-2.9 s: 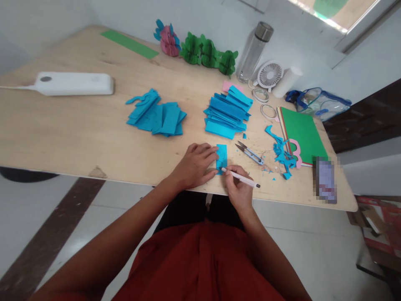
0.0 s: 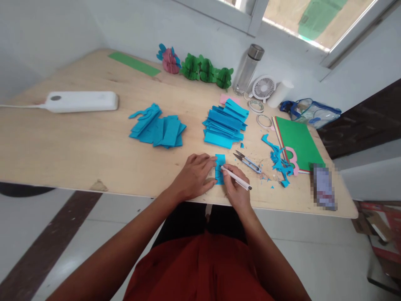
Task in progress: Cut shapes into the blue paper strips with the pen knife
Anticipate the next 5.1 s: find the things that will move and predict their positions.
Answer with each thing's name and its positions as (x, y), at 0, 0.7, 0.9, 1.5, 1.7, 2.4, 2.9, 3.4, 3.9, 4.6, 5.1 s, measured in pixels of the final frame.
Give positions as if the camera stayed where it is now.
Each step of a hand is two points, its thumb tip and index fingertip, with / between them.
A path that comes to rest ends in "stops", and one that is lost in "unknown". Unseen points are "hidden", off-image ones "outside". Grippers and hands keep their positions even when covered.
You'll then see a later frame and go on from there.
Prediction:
white pen: (237, 179) (237, 171) (236, 169) (235, 171) (234, 171) (233, 170) (234, 170) (234, 169) (234, 170) (235, 172) (236, 174)
right hand: (225, 172)/(222, 168) (224, 166)/(222, 164) (223, 164)/(222, 163) (223, 164)/(220, 164) (223, 164)/(220, 164) (222, 165)/(218, 163) (222, 164)/(220, 163) (222, 164)/(220, 162) (223, 165)/(220, 164) (224, 166)/(221, 166) (225, 168)/(222, 168)

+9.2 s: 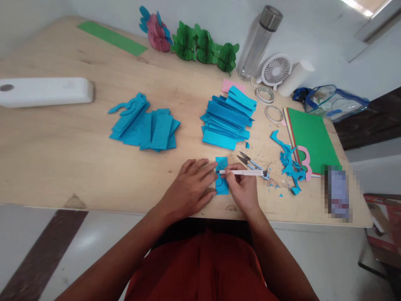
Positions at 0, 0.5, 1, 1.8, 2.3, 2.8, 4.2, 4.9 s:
white pen: (243, 173) (244, 174) (242, 174) (245, 174) (247, 174) (246, 176) (243, 177) (252, 187)
right hand: (226, 172)/(224, 174) (227, 172)/(224, 173) (225, 172)/(223, 173) (228, 172)/(225, 173) (230, 172)/(228, 173) (230, 172)/(228, 175) (227, 171)/(226, 171) (235, 178)/(231, 174)

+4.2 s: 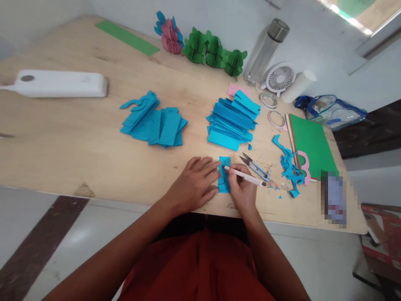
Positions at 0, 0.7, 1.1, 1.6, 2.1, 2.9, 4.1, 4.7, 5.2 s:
white pen: (245, 176) (253, 186) (247, 194) (245, 194) (245, 192) (251, 198) (261, 200) stops
folded blue paper strip: (224, 175) (225, 175) (225, 175) (226, 176) (226, 179) (227, 181) (226, 176) (226, 170) (187, 143)
blue paper cutout template: (222, 176) (223, 176) (224, 177) (227, 179) (227, 182) (230, 185) (240, 180) stops
left hand: (216, 188)/(222, 175) (216, 189)/(222, 177) (216, 190)/(223, 176) (218, 176)/(219, 175) (218, 178)/(219, 179) (223, 180)/(221, 177) (213, 193)/(213, 189) (219, 186)/(217, 189) unknown
right hand: (230, 170)/(228, 170) (238, 177)/(234, 173) (237, 184)/(232, 173) (238, 184)/(234, 172) (239, 184)/(235, 173) (235, 190)/(235, 180) (246, 188)/(246, 180) stops

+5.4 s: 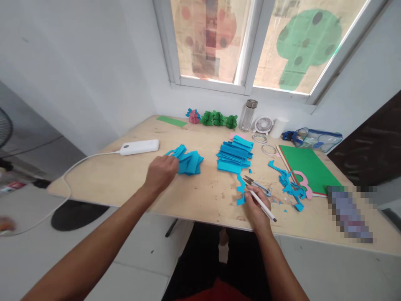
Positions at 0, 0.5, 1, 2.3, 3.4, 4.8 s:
white pen: (263, 205) (262, 205) (262, 206) (267, 206) (261, 205) (251, 204)
folded blue paper strip: (229, 168) (229, 168) (230, 166) (226, 187) (229, 189) (230, 199)
left hand: (172, 162)/(174, 169) (213, 173)/(213, 175) (226, 170)/(226, 173) (223, 187)/(221, 190) (227, 202)/(231, 191) (224, 213)/(231, 202)
right hand: (245, 194)/(247, 189) (245, 193)/(246, 190) (246, 194)/(246, 190) (250, 193)/(251, 189) (245, 193)/(245, 190) (239, 195)/(238, 191)

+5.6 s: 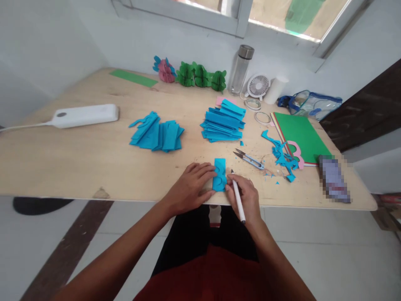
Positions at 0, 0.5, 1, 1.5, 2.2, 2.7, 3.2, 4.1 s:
white pen: (238, 198) (228, 197) (225, 194) stops
right hand: (228, 186)/(226, 179) (223, 192)/(221, 178) (221, 188)/(217, 174) (221, 189)/(215, 174) (222, 189)/(216, 175) (223, 189)/(215, 173) (221, 189)/(215, 174) (219, 189)/(216, 175)

